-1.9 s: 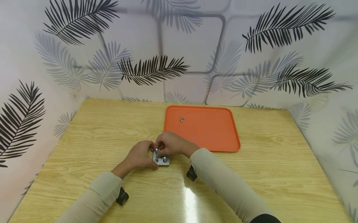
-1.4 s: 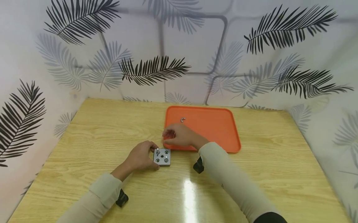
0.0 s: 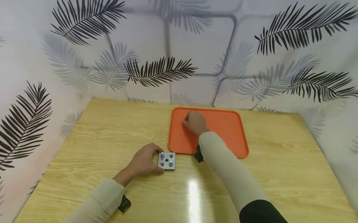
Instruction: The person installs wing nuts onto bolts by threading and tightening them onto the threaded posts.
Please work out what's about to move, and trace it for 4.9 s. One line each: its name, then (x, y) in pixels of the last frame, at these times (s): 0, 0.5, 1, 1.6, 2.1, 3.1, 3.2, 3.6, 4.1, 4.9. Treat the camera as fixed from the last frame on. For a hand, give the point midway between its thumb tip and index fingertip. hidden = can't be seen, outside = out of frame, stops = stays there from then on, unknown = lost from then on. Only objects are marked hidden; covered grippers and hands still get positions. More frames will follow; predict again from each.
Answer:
silver wing nut: (186, 119) (187, 117) (183, 126) (177, 139) (172, 156) (171, 160) stops
right hand: (186, 122) (185, 120) (189, 122) (177, 140) (174, 154) (173, 157) stops

